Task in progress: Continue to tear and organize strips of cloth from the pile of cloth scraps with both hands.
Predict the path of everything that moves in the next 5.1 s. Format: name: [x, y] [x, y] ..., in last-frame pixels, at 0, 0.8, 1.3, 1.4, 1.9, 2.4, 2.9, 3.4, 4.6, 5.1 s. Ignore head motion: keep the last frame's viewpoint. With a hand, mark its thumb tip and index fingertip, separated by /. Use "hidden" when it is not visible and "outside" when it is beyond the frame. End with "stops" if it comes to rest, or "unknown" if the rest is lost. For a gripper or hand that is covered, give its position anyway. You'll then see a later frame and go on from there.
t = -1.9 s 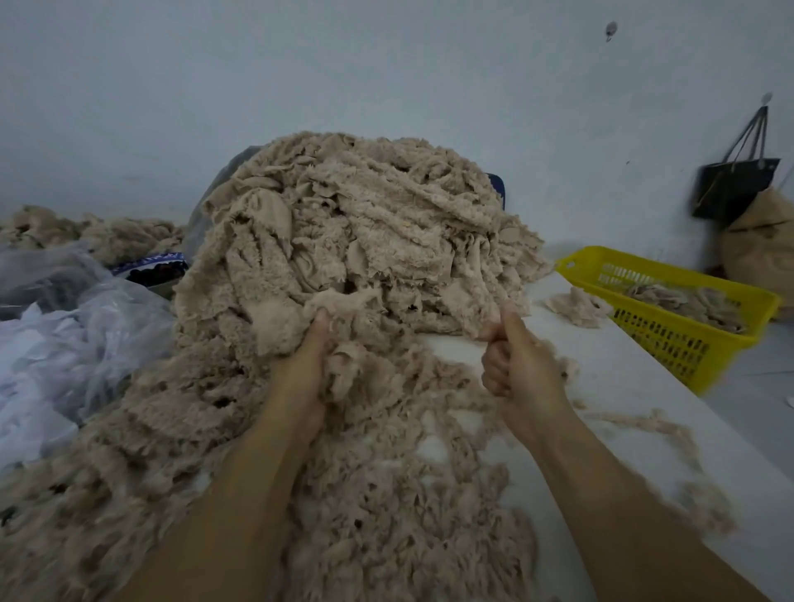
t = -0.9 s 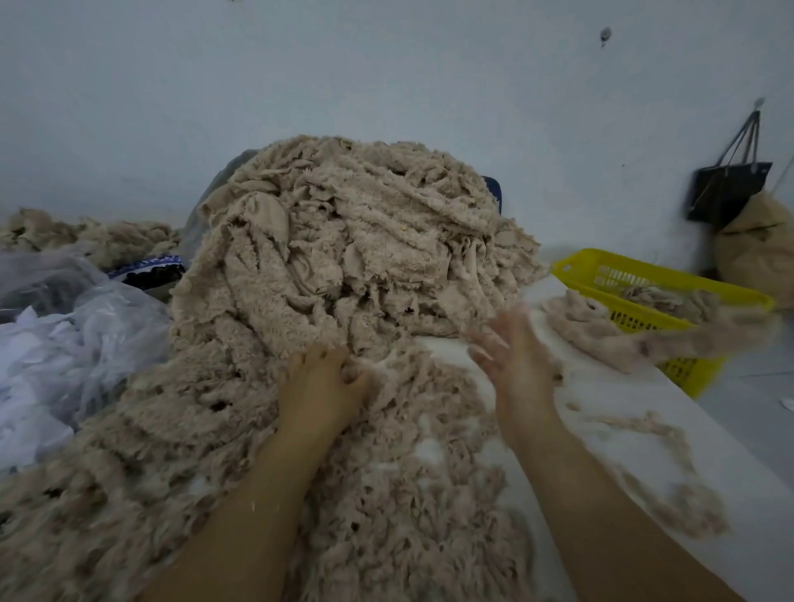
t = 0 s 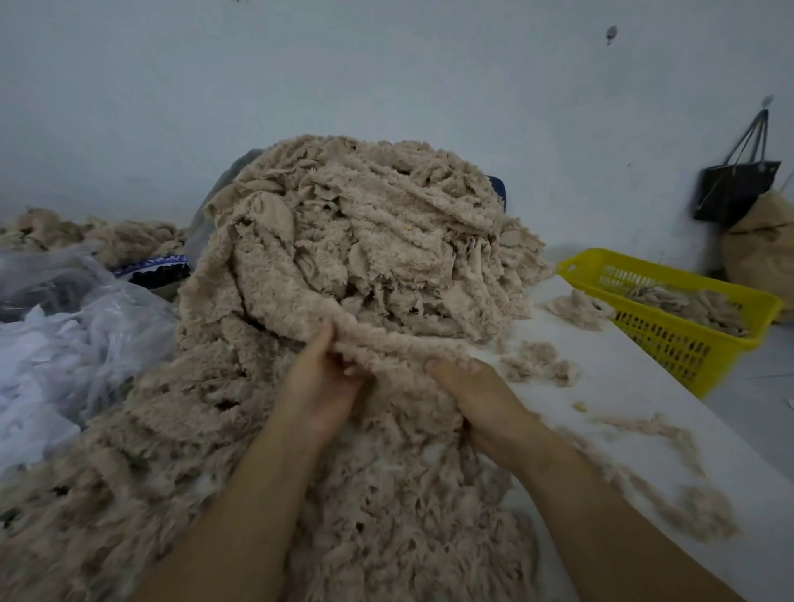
fuzzy beige cloth strip: [378, 350] [391, 352] [397, 354] [395, 357] [387, 360] [360, 362] [384, 340] [359, 363] [413, 358] [366, 348]
left hand: [334, 316]/[355, 323] [366, 324]/[391, 328] [413, 354]/[434, 363] [416, 364]/[434, 382] [386, 336]/[411, 351] [278, 326]/[304, 315] [388, 349]/[394, 362] [315, 339]/[313, 334] [384, 315]/[411, 353] [314, 311]/[334, 295]
right hand: [419, 356]/[414, 393] [425, 335]/[417, 347] [419, 340]/[397, 361] [405, 352]/[407, 379] [400, 355]/[413, 377] [429, 341]/[457, 380] [391, 357]/[418, 387] [397, 386]/[434, 403] [428, 353]/[456, 373] [434, 376]/[426, 364]

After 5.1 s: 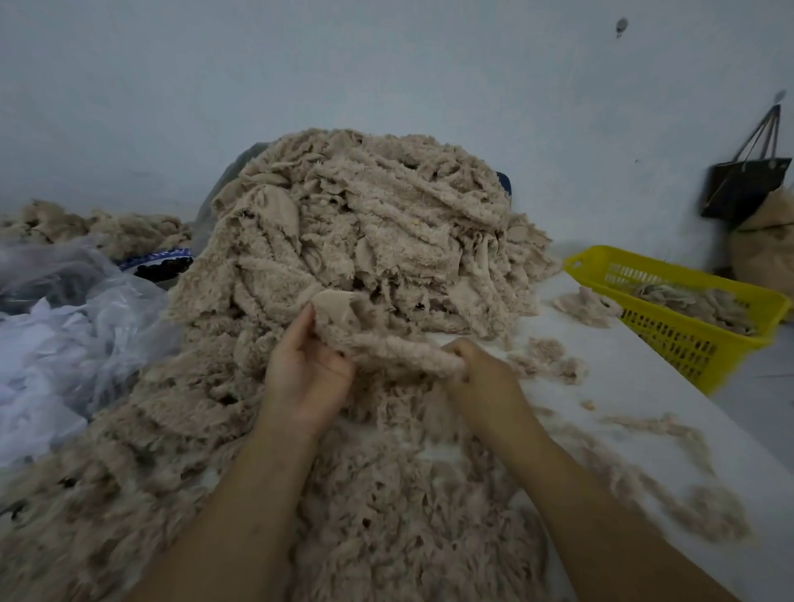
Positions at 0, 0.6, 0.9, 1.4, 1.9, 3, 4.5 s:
fuzzy beige cloth strip: [372, 343] [436, 340] [401, 348] [417, 364] [685, 362] hidden hidden
narrow beige cloth strip: hidden hidden hidden hidden [356, 332] [426, 330] [431, 362]
left hand: [320, 305]/[341, 289] [419, 349]/[426, 338] [376, 344]/[390, 350] [408, 328]/[439, 331] [361, 353]/[352, 340] [312, 326]/[319, 322] [426, 337]/[430, 364]
right hand: [440, 372]/[431, 359] [461, 348]/[444, 311] [462, 326]/[459, 287] [410, 370]/[399, 352] [482, 316]/[469, 322] [516, 334]/[529, 345] [425, 364]/[431, 368]

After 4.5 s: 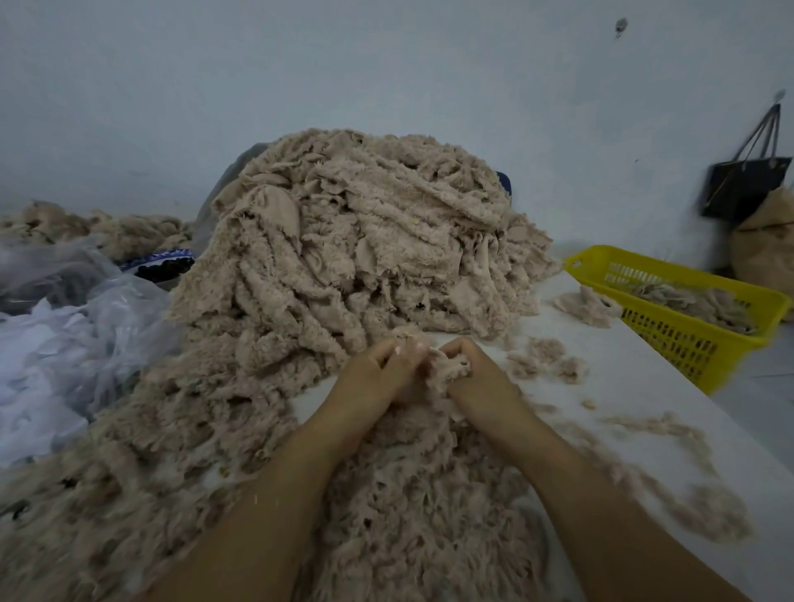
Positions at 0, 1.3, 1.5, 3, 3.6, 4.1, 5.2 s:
narrow beige cloth strip: [432, 362] [435, 323] [397, 336] [428, 351] [378, 357] [425, 376] [437, 350]
left hand: [427, 337]/[431, 365] [459, 354]/[456, 358] [406, 323]/[426, 339] [423, 331]/[435, 356] [361, 310]/[388, 311] [420, 350]/[424, 347] [419, 346]/[426, 362]
right hand: [426, 364]/[432, 368] [461, 315]/[438, 321] [459, 312]/[438, 316] [436, 318]/[404, 329] [434, 331]/[442, 295] [427, 355]/[405, 343] [438, 337]/[426, 362]

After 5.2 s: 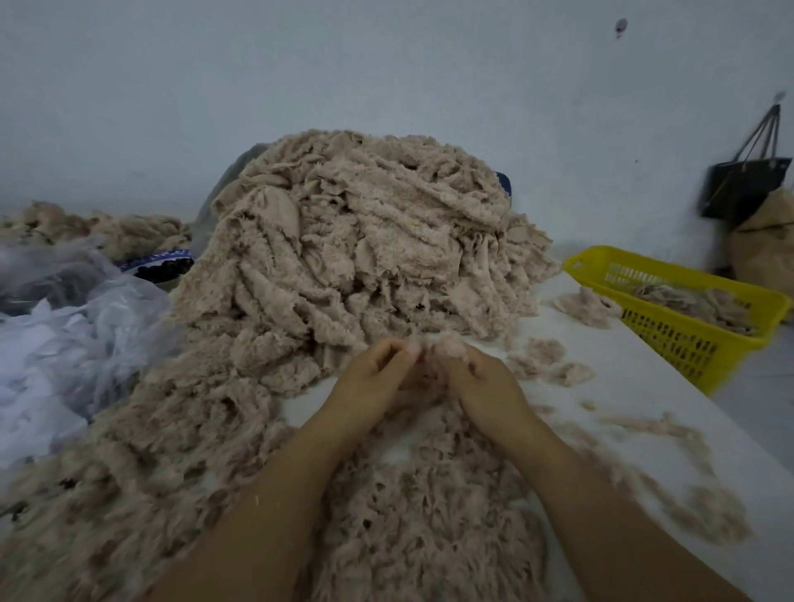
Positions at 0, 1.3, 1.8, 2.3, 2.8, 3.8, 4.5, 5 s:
long frayed beige cloth strip: [304, 308] [409, 315] [406, 347] [371, 324] [363, 355] [407, 329] [406, 363] [485, 368]
left hand: [419, 347]/[426, 363] [344, 309]/[388, 322] [375, 351]/[374, 382] [340, 331]/[368, 363] [325, 300]/[305, 295] [306, 302]/[304, 306] [351, 289]/[356, 309] [307, 276]/[328, 298]
right hand: [438, 338]/[426, 363] [474, 324]/[495, 350] [419, 334]/[402, 355] [373, 297]/[368, 309] [407, 298]/[401, 339] [472, 313]/[465, 334] [385, 331]/[379, 369] [572, 322]/[575, 355]

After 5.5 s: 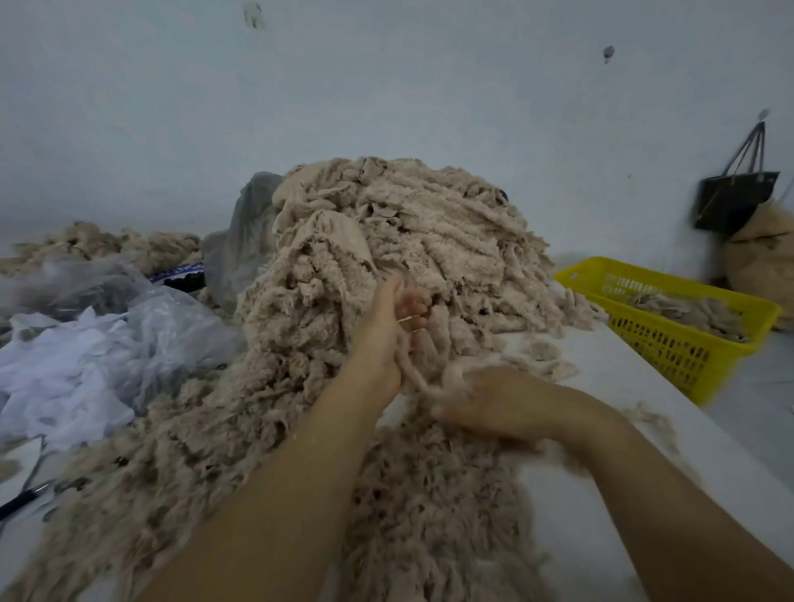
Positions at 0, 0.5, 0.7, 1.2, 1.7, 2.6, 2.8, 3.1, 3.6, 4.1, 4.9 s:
long frayed beige cloth strip: [437, 387] [516, 420] [470, 432] hidden hidden hidden hidden hidden hidden hidden hidden
wide beige fleece cloth piece: [337, 251] [337, 251] [337, 251] [369, 278] [371, 298] [357, 317] [359, 320] [348, 315] [349, 332] [376, 338] [434, 365]
left hand: [399, 276]/[430, 296] [495, 406]/[458, 431] [473, 389]/[459, 424] [428, 337]/[435, 337] [427, 348]/[444, 364] [374, 325]/[401, 325] [389, 345]/[399, 343] [400, 358]/[409, 368] [387, 315]/[407, 329] [422, 346]/[431, 347] [345, 328]/[351, 309]
right hand: [425, 405]/[469, 419] [461, 317]/[520, 355] [470, 328]/[479, 354] [470, 322]/[463, 343] [450, 325]/[443, 367] [438, 347]/[441, 355] [412, 341]/[417, 304] [391, 320]/[382, 318] [407, 362]/[404, 362] [418, 344]/[411, 330] [506, 299]/[472, 315]

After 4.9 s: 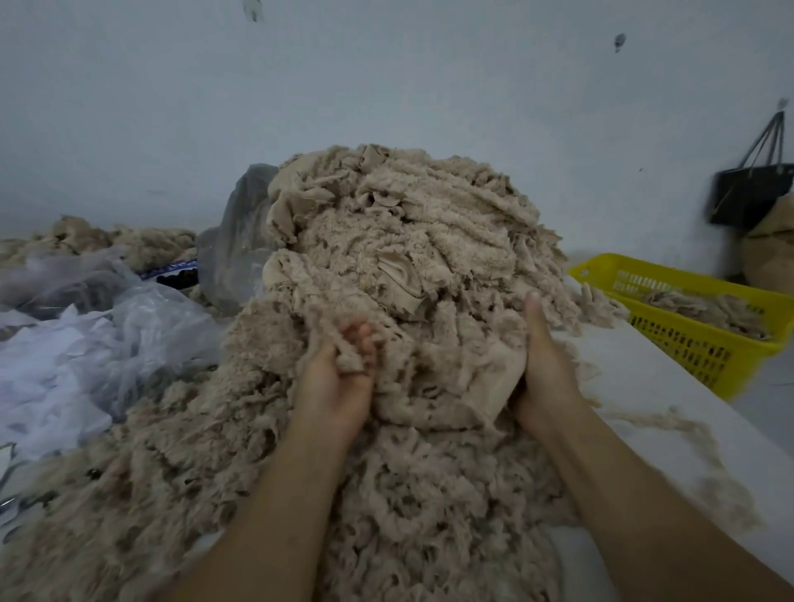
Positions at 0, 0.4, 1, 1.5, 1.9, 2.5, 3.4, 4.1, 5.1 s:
wide beige fleece cloth piece: [440, 366] [427, 352] [450, 351] [446, 360] [453, 363] [396, 324] [411, 359] [399, 369] [363, 347]
left hand: [342, 326]/[349, 305] [464, 343]/[458, 341] [365, 330]/[375, 316] [446, 345]/[444, 364] [451, 353]/[457, 372] [363, 318]/[383, 311] [379, 319]/[389, 331] [393, 327]/[401, 335] [327, 306]/[344, 306]
right hand: [522, 291]/[483, 310] [466, 311]/[429, 347] [482, 307]/[465, 312] [459, 329]/[444, 343] [481, 315]/[469, 320] [472, 322]/[484, 295] [430, 341]/[443, 365] [429, 341]/[437, 370] [447, 362]/[467, 379]

